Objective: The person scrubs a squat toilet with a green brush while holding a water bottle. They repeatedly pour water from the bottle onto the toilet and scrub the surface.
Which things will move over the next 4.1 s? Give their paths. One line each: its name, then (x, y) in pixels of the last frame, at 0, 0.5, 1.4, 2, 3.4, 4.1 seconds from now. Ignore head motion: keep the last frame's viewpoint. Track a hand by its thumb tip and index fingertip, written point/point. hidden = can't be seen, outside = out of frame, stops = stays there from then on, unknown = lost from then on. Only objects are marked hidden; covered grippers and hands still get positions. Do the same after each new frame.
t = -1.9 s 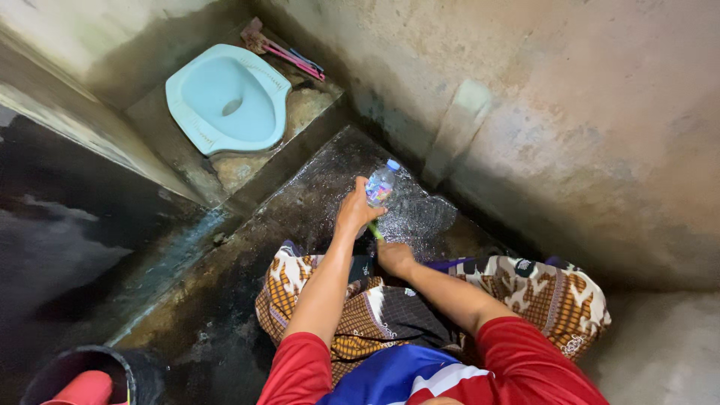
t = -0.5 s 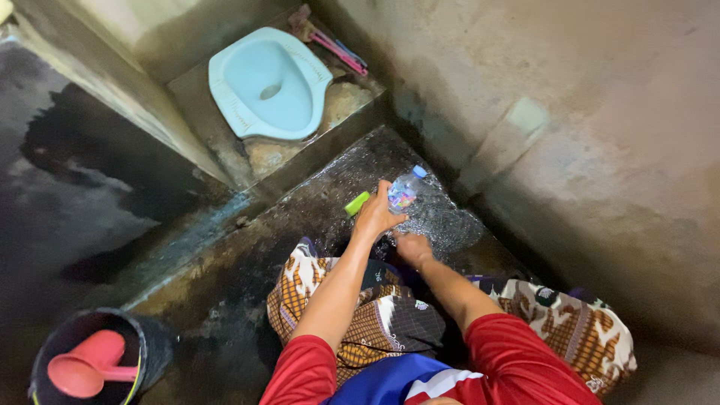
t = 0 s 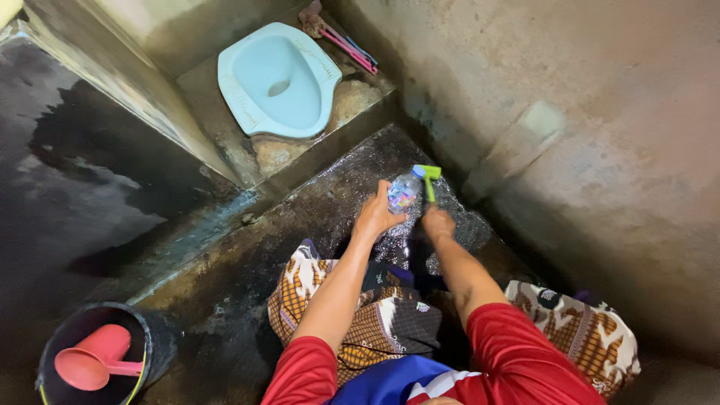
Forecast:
clear plastic bottle with blue cap: (404, 191) (410, 194) (441, 204) (444, 205) (442, 203) (439, 202)
green scrub brush: (429, 183) (405, 231) (449, 241) (433, 247) (448, 247) (490, 249)
left hand: (407, 219)/(389, 185) (410, 222)/(394, 189) (436, 233)/(425, 199) stops
right hand: (430, 207)/(432, 209) (412, 244)/(408, 232) (462, 275)/(462, 266) (452, 284)/(450, 271) (462, 274)/(461, 268) (492, 269)/(492, 267)

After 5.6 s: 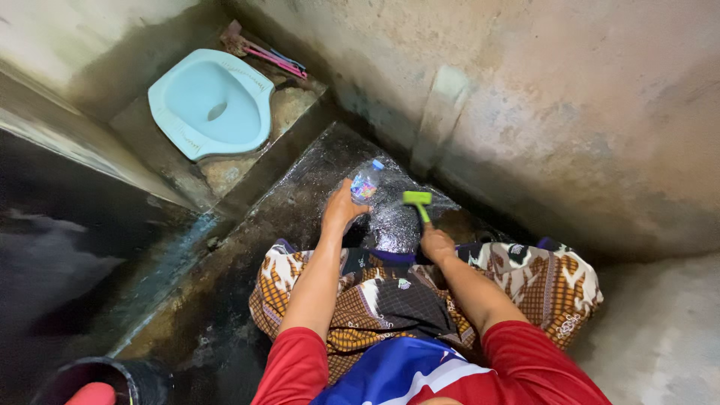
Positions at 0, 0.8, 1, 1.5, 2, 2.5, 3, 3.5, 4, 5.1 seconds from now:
green scrub brush: (421, 206) (431, 201) (408, 205) (396, 205) (397, 207) (415, 200) (416, 198) (373, 222) (410, 195) (383, 198)
left hand: (370, 210)/(353, 184) (369, 212)/(350, 182) (368, 212)/(351, 185) (367, 212)/(351, 186) (368, 212)/(351, 187) (369, 212)/(352, 185) (368, 213)/(350, 186) (367, 212)/(348, 187) (365, 214)/(346, 187) (357, 216)/(339, 190)
right hand: (428, 229)/(429, 227) (442, 227)/(443, 225) (425, 230)/(423, 226) (420, 227)/(418, 224) (413, 233)/(412, 230) (434, 226)/(431, 220) (430, 220)/(432, 216) (397, 237)/(391, 232) (424, 223)/(427, 215) (406, 226)/(404, 219)

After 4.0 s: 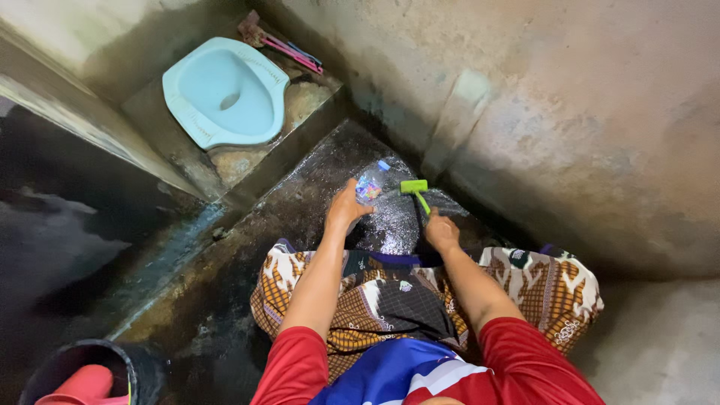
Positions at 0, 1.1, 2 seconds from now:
green scrub brush: (419, 195) (391, 195) (413, 182)
right hand: (431, 223)/(434, 215) (412, 226)/(411, 218) (434, 202)/(432, 197)

